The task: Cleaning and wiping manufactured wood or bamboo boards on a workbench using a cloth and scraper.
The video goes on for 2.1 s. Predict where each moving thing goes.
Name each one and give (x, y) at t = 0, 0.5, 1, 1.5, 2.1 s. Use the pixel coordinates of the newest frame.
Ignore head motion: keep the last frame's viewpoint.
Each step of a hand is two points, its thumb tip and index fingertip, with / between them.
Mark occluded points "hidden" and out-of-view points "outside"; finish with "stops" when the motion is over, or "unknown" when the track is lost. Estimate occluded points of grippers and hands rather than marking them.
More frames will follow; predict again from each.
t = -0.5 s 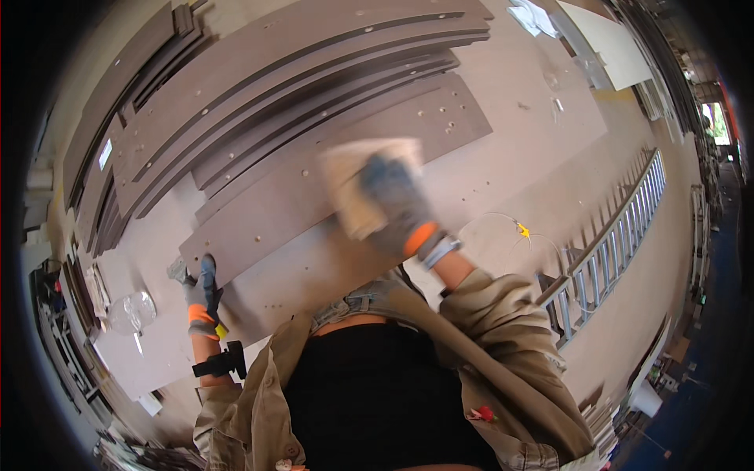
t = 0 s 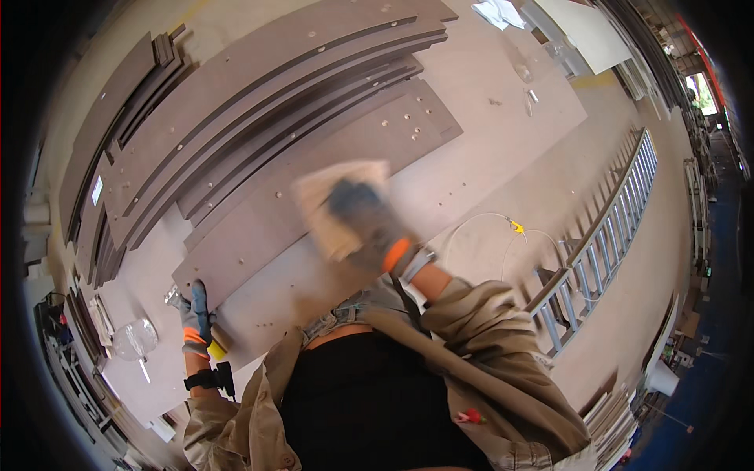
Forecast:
beige wiping cloth: (335, 204) (337, 177) (251, 198) (234, 217) (212, 237)
long brown board with drilled holes: (306, 188) (304, 184) (311, 195) (274, 214) (269, 222)
left hand: (194, 288)/(196, 289) (197, 282)/(199, 281) (210, 275)/(210, 273) (186, 300)/(215, 279) (204, 298)/(213, 280)
right hand: (347, 230)/(340, 192) (337, 219)/(336, 174) (251, 228)/(243, 195) (228, 247)/(230, 215) (218, 265)/(200, 241)

